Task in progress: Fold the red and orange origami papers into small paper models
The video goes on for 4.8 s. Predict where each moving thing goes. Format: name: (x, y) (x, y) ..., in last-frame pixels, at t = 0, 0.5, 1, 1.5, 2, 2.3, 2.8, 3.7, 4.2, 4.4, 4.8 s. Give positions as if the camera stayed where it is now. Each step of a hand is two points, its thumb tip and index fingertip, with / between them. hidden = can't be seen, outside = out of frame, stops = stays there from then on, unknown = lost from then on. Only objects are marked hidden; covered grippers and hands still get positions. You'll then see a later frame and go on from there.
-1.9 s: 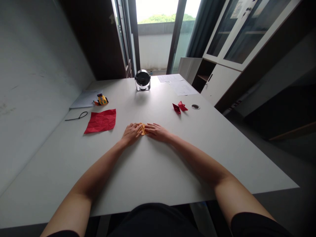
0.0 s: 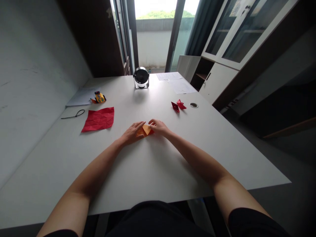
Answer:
orange origami paper: (146, 130) (142, 129) (142, 123) (142, 123) (145, 124) (145, 124) (149, 132) (150, 129) (149, 127) (148, 127) (145, 129)
left hand: (143, 136)/(146, 122) (140, 126)/(139, 116) unknown
right hand: (150, 126)/(149, 125) (148, 128)/(149, 129) (151, 122)/(151, 123) (151, 123)/(151, 124) (151, 124)/(150, 124) (150, 124)/(151, 126) (149, 126)/(151, 127) (151, 122)/(155, 126) (153, 119)/(153, 124) (152, 120)/(150, 124) (152, 121)/(155, 127)

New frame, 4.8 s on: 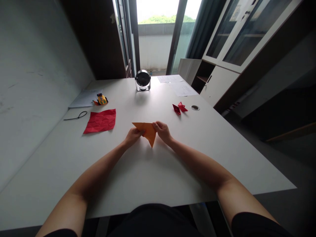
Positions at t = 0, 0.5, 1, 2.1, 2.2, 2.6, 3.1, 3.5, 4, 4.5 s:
orange origami paper: (147, 131) (145, 128) (144, 125) (143, 128) (142, 127) (143, 128) (144, 129) (144, 129) (145, 129) (148, 128)
right hand: (154, 123)/(156, 129) (150, 127)/(152, 131) (150, 128)/(151, 129) (145, 133)/(146, 127) (145, 133)/(146, 127) (146, 133)/(145, 128) (145, 135)/(145, 130) (147, 133)/(145, 128) (150, 131)/(147, 128) (152, 128)/(151, 127)

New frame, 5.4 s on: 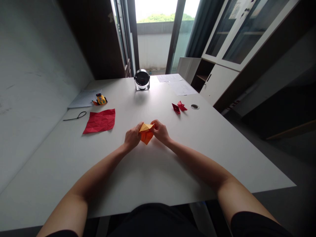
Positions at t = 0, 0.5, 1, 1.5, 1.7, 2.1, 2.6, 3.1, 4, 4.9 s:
left hand: (140, 132)/(143, 122) (141, 131)/(144, 122) (143, 135)/(147, 124) (141, 126)/(140, 129) (142, 127)/(141, 130) (141, 126)/(139, 130) (138, 124)/(137, 127) (141, 128)/(140, 129) (141, 127)/(140, 130) (139, 125)/(140, 126)

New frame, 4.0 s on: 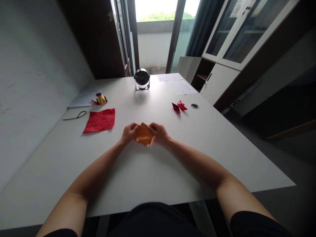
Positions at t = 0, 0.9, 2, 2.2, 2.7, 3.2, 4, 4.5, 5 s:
orange origami paper: (144, 134) (144, 130) (145, 143) (144, 139) (143, 136) (143, 137) (143, 128) stops
left hand: (140, 126)/(140, 129) (138, 125)/(139, 126) (144, 130)/(144, 132) (142, 127)/(141, 130) (141, 126)/(140, 129) (144, 129)/(143, 131) (137, 123)/(137, 127) (142, 128)/(142, 125) (142, 129)/(143, 123)

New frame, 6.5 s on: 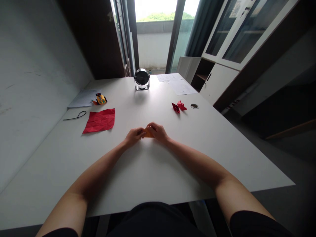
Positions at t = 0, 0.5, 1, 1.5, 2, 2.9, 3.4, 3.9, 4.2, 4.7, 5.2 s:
orange origami paper: (148, 133) (148, 133) (148, 134) (149, 135) (148, 134) (147, 134) (148, 133) (142, 126) (142, 130) (142, 128) (146, 128)
left hand: (146, 133)/(145, 135) (145, 132)/(145, 134) (145, 134)/(145, 136) (146, 136)/(144, 138) (145, 134)/(142, 137) (146, 135)/(146, 137) (146, 135)/(147, 134) (142, 128)/(142, 127) (140, 126)/(140, 126) (138, 124)/(138, 127) (140, 126)/(140, 128)

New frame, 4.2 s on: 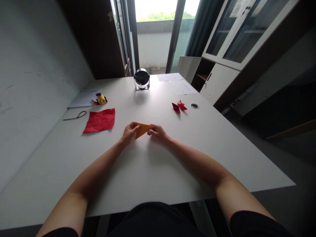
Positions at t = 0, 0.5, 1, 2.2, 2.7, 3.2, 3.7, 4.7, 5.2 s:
left hand: (140, 126)/(140, 126) (138, 124)/(138, 127) (140, 126)/(140, 128) (143, 130)/(142, 127) (144, 130)/(142, 121) (144, 131)/(144, 122) (144, 132)/(145, 121) (142, 128)/(145, 124) (142, 129)/(144, 125)
right hand: (148, 131)/(148, 131) (147, 132)/(146, 131) (148, 129)/(147, 127) (147, 131)/(146, 131) (145, 133)/(143, 132) (149, 129)/(147, 127) (152, 126)/(148, 124) (148, 129)/(148, 132) (147, 129)/(147, 129)

